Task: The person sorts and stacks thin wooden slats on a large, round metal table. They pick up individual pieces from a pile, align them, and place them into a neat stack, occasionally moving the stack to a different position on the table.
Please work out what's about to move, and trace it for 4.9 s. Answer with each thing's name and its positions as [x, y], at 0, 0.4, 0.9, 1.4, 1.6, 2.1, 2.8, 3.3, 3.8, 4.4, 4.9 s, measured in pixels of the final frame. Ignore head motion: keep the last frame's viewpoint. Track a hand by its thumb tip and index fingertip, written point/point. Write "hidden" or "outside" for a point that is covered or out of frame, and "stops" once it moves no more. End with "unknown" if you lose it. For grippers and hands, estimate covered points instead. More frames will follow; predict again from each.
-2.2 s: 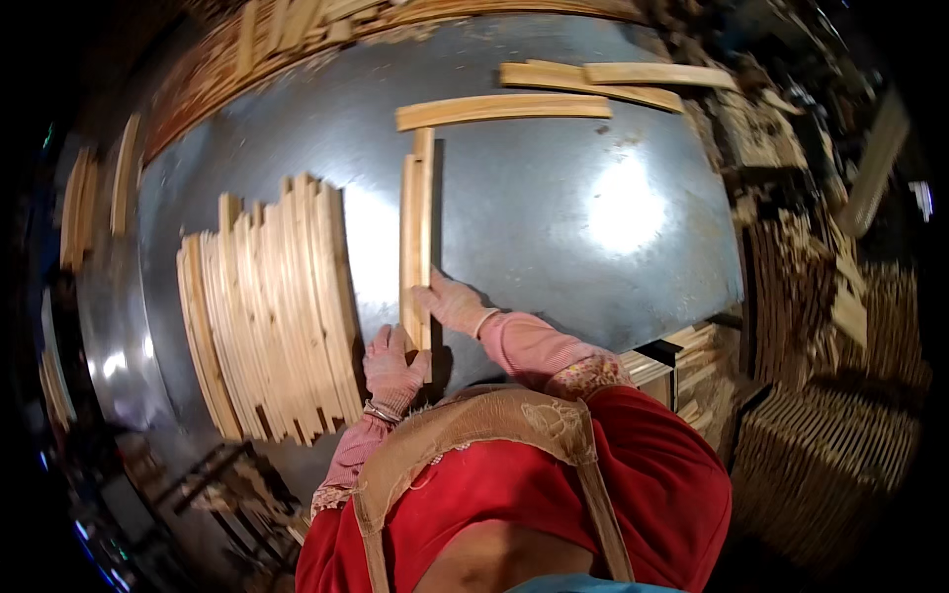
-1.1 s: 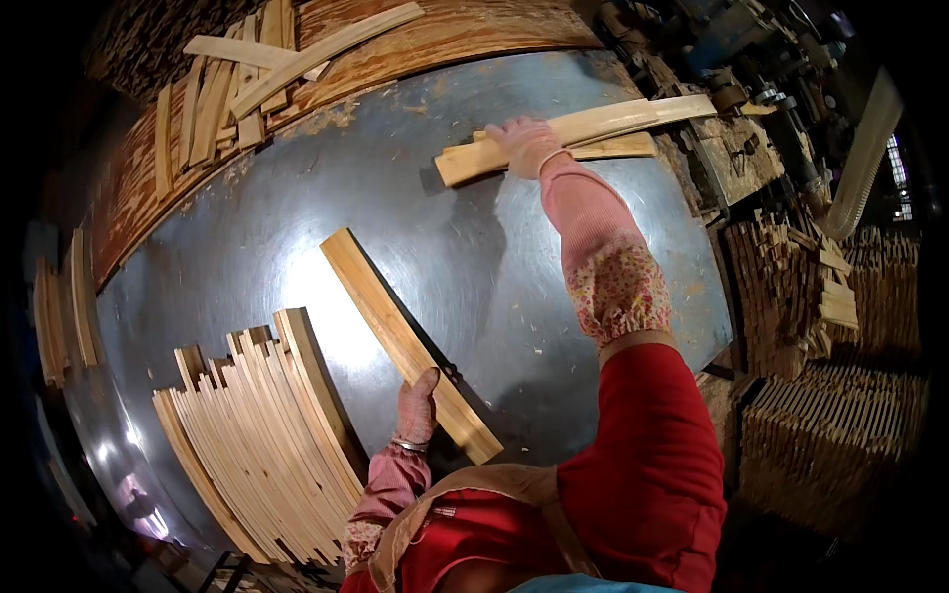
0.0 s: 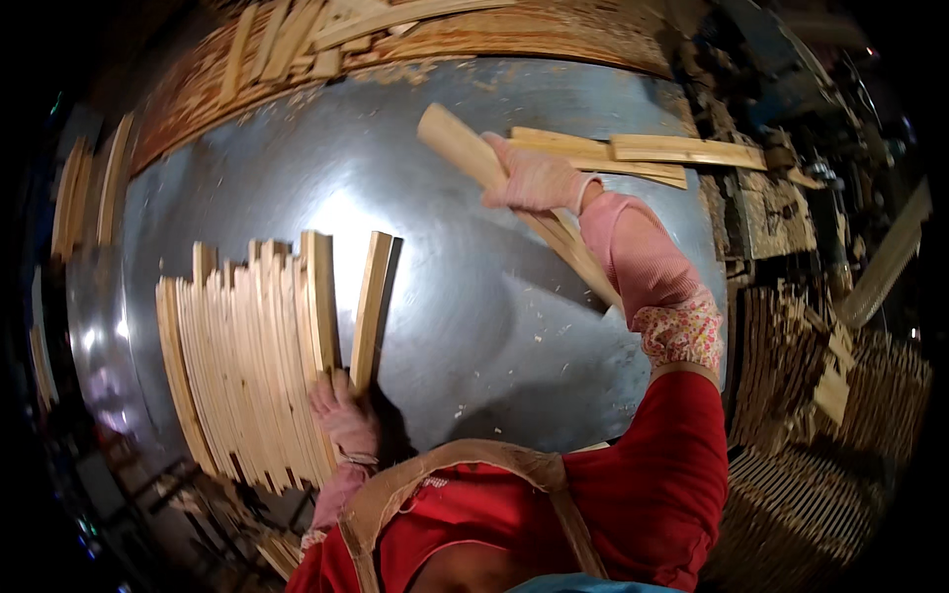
wide stack of wooden slats: [252, 363] [252, 363] [252, 363] [252, 363] [252, 363] [252, 363] [252, 363] [256, 393] [276, 375] [307, 397] [288, 389]
wooden slat: [371, 308] [326, 341] [326, 341] [326, 341] [326, 341] [326, 341] [326, 341] hidden hidden hidden hidden
pair of pale wooden slats: [522, 205] [442, 259] [253, 188] [163, 144] [164, 159] stops
wooden slat: [571, 144] [571, 144] [610, 141] [587, 139] [563, 158] [560, 141] [414, 279] [344, 352] [358, 343] hidden hidden
wooden slat: hidden hidden [595, 161] [594, 253] [622, 261] [618, 284] [597, 298] [375, 329] [395, 315] hidden hidden
wooden slat: [601, 163] [601, 163] [581, 164] [583, 236] [592, 245] [592, 245] [592, 245] [592, 245] [596, 249] [389, 358] [377, 352]
left hand: [364, 393]/[339, 372] [431, 384]/[425, 356] [269, 270]/[266, 268] [161, 196]/[152, 212] [225, 235]/[207, 229] [406, 368]/[389, 334] [428, 350]/[423, 339] [329, 457]/[308, 448] [258, 452]/[243, 456] [289, 462]/[291, 472] [282, 448]/[261, 439]
right hand: [493, 190]/[493, 163] [445, 162]/[414, 161] [531, 156]/[546, 133] [537, 288]/[547, 254] [555, 351]/[557, 320] [539, 221]/[579, 196] [581, 323]/[607, 309] [359, 379]/[371, 345] [529, 245]/[553, 224] [411, 409]/[419, 371] [329, 234]/[338, 206]

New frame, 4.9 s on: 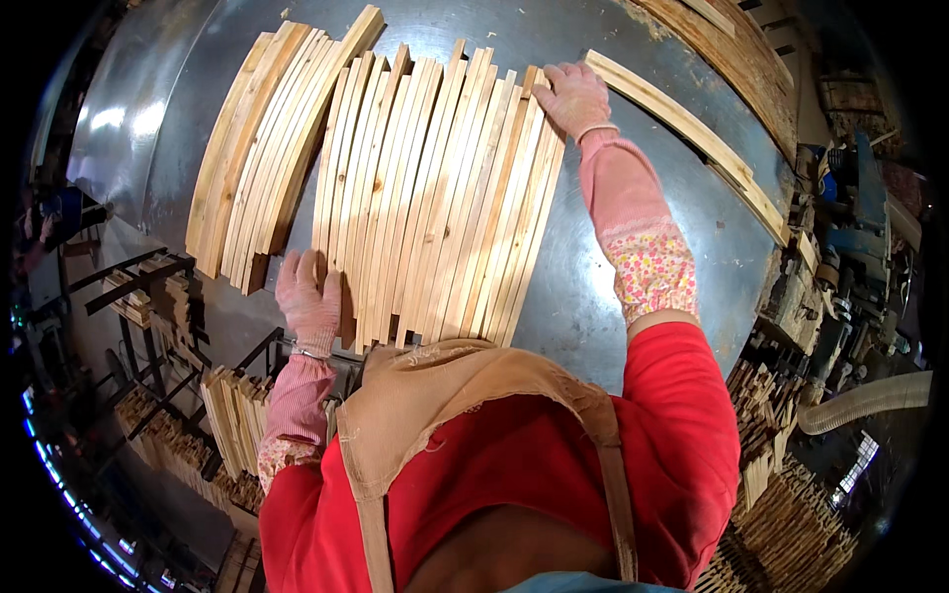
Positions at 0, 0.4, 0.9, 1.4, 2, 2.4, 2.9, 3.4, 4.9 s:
wide stack of wooden slats: [433, 200] [420, 172] [432, 197] [437, 187] [435, 107] [461, 183] [433, 209] [363, 181] [145, 132]
wooden slat: [537, 215] [541, 148] [238, 120] [194, 160] [194, 160] [194, 160] [194, 160] hidden hidden
left hand: [332, 271]/[311, 251] [516, 219]/[530, 213] [240, 133]/[233, 129] [369, 160]/[346, 137] [327, 133]/[324, 66] [309, 137]/[295, 67] [330, 259]/[323, 225] [279, 267]/[284, 249] [195, 182]/[192, 160]
right hand: [537, 88]/[551, 72] [588, 48]/[586, 33] [554, 172]/[561, 172] [539, 147]/[557, 138] [631, 135]/[644, 98] [593, 199]/[633, 172] [533, 261]/[540, 240] [450, 180]/[461, 179] [216, 189]/[224, 182]

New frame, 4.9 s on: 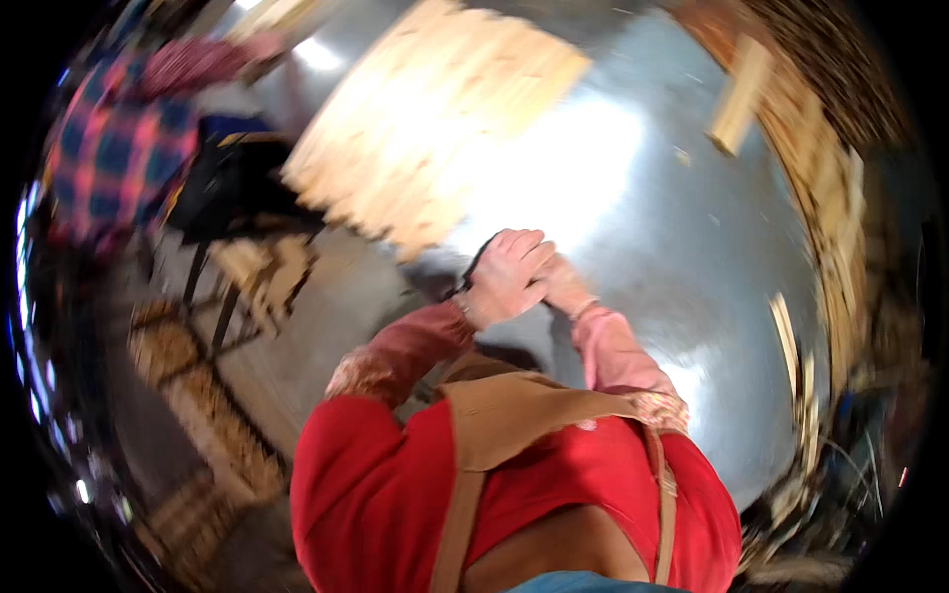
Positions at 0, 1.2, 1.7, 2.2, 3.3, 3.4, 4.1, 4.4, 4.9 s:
wooden slat: hidden [745, 336] [743, 350] [740, 344] [702, 369] [706, 373] [694, 345] [702, 344] [706, 336]
wooden slat: hidden hidden [817, 322] [800, 331] [700, 374] [704, 378] [695, 350] [703, 348] [707, 339]
wooden slat: hidden hidden [823, 315] [816, 322] [739, 374] [736, 373] [696, 353] [704, 351] [708, 343]
wooden slat: hidden hidden [842, 398] [842, 398] [842, 398] [842, 398] [765, 406] [758, 368] [751, 374]
left hand: [539, 280]/[541, 249] [734, 360]/[721, 337] [718, 366]/[707, 359] [708, 355]/[704, 349] [680, 347]/[667, 356] [675, 355]/[662, 368] [663, 325]/[656, 347] [673, 328]/[661, 344] [660, 339]/[652, 341]
right hand: [515, 271]/[511, 257] [778, 314]/[780, 295] [813, 341]/[821, 338] [803, 358]/[811, 357] [690, 381]/[719, 376] [688, 383]/[716, 380] [729, 403]/[739, 414] [725, 379]/[724, 386] [723, 367]/[737, 381]

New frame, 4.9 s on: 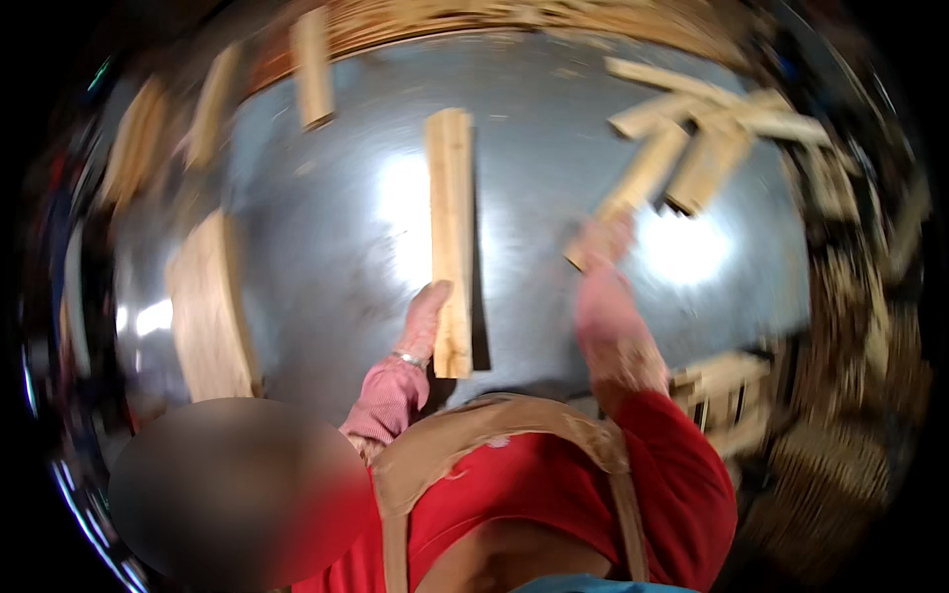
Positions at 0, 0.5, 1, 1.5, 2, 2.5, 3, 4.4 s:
wooden slat: [449, 242] [239, 293] [233, 324] hidden hidden hidden hidden hidden
wooden slat: [457, 242] [244, 290] [237, 322] hidden hidden hidden hidden hidden
wooden slat: [464, 242] [249, 288] [241, 320] hidden hidden hidden hidden hidden
wooden slat: [629, 193] [582, 260] [280, 232] [249, 291] hidden hidden hidden hidden
bunch of loose wooden slats: [712, 160] [712, 160] [712, 160] [712, 160] [712, 160] [696, 180] [690, 173] [607, 274]
left hand: [440, 283]/[451, 288] [267, 344]/[245, 342] [325, 312]/[306, 290] [249, 330]/[232, 326] [519, 164]/[501, 137] [676, 75]/[659, 56] [684, 185]/[668, 146] [340, 299]/[329, 281]
right hand: [588, 222]/[625, 215] [561, 328]/[600, 302] [385, 380]/[374, 354] [529, 327]/[538, 305] [716, 204]/[727, 212] [758, 153]/[755, 153] [723, 140]/[719, 137] [391, 295]/[399, 270]

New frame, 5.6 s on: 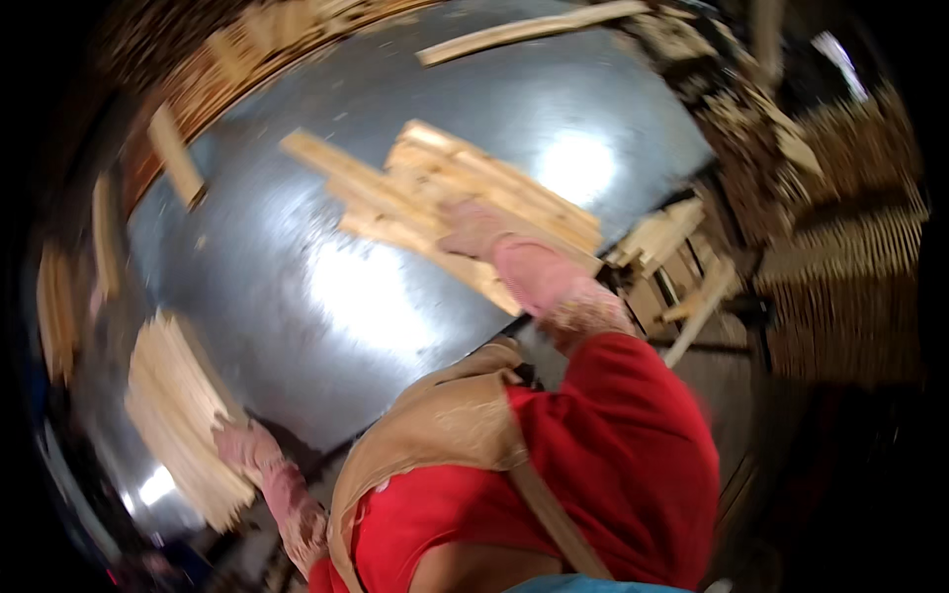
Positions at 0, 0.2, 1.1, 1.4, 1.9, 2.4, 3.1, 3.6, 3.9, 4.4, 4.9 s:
wooden slat: [393, 196] [376, 189] [364, 258] [351, 267] [369, 254] [381, 244] [382, 241] [377, 245] [380, 238] [371, 216] [340, 212]
wooden slat: [437, 255] [437, 255] [437, 255] [422, 219] [378, 253] [389, 242] [391, 239] [388, 242] [391, 236] [381, 211] [349, 209]
wooden slat: hidden [501, 206] [501, 206] [501, 206] [498, 203] [399, 240] [400, 237] [398, 239] [400, 232] [386, 199] [351, 189]
knotty wooden slat: hidden hidden [509, 187] [509, 187] [509, 187] [500, 190] [410, 236] [407, 239] [408, 231] [394, 197] [361, 185]
knotty wooden slat: hidden hidden hidden hidden [516, 174] [516, 174] [495, 168] [419, 237] [416, 229] [401, 190] [367, 176]
knotty wooden slat: hidden hidden hidden hidden [522, 160] [522, 160] [522, 160] [522, 160] [506, 156] [385, 138] [335, 99]
pale wooden slat: [526, 28] [526, 28] [526, 28] [526, 28] [526, 28] [526, 28] [526, 28] [526, 28] [526, 28] [526, 28] [407, 111]
left hand: [240, 402]/[214, 399] [269, 335]/[253, 330] [374, 297]/[378, 294] [350, 310]/[374, 312] [356, 290]/[403, 296] [371, 276]/[421, 278] [370, 278]/[421, 280] [372, 288]/[415, 280] [374, 281]/[419, 278] [377, 255]/[407, 251] [344, 252]/[388, 234]
right hand: [452, 230]/[454, 195] [397, 247]/[405, 242] [393, 325]/[397, 298] [478, 267]/[483, 245] [587, 264]/[586, 233] [521, 256]/[529, 216] [561, 224]/[574, 186] [489, 240]/[495, 215] [518, 197]/[522, 162] [399, 165]/[406, 156] [394, 98]/[401, 115]

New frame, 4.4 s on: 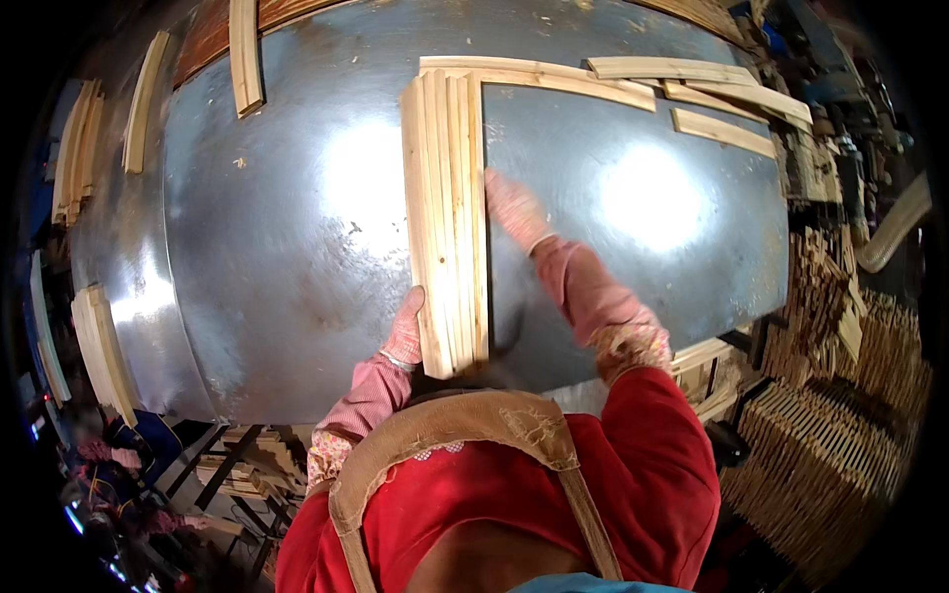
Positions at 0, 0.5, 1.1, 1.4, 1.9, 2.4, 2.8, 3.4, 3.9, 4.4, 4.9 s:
wooden slat: [424, 230] [391, 222] [387, 222] [365, 214] [331, 235] [341, 269] [312, 260] [298, 262] stops
wooden slat: [437, 227] [402, 217] [403, 216] [381, 204] [342, 235] [351, 267] [324, 257] [310, 259] stops
wooden slat: [448, 225] [413, 213] [417, 212] [390, 200] [349, 233] [354, 271] [335, 260] hidden hidden [335, 284] [335, 284]
knotty wooden slat: [458, 225] [427, 213] [428, 209] [397, 200] [358, 233] [362, 268] [343, 259] hidden hidden [345, 282] [345, 282]
knotty wooden slat: [469, 225] [437, 209] [439, 206] [404, 197] [366, 232] [367, 270] [352, 258] hidden hidden [353, 279] [353, 279]
knotty wooden slat: [479, 225] [429, 164] [448, 165] [410, 161] [345, 228] [312, 348] [365, 296] hidden hidden hidden hidden
pale wooden slat: [541, 76] [513, 132] [468, 173] [468, 173] [453, 180] [374, 274] [364, 261] hidden hidden [363, 277] [363, 277]
bunch of pale wooden slats: [712, 101] [712, 101] [712, 101] [712, 101] [712, 101] [712, 101] [712, 101] [698, 93] [692, 113] [597, 191] [567, 187]
left hand: [416, 289]/[448, 282] [381, 286]/[436, 270] [397, 293]/[431, 284] [380, 296]/[388, 275] [375, 343]/[314, 321] [336, 338]/[339, 323] [355, 321]/[316, 301] [655, 76]/[636, 37] [678, 139]/[661, 105] [608, 325]/[591, 282] [537, 283]/[543, 286]
right hand: [477, 185]/[488, 169] [503, 103]/[502, 122] [573, 43]/[594, 36] [575, 108]/[598, 91] [440, 155]/[470, 115] [366, 238]/[379, 224] [399, 312]/[398, 289] [736, 155]/[728, 162] [729, 136]/[718, 131] [627, 204]/[614, 194] [564, 268]/[596, 222]

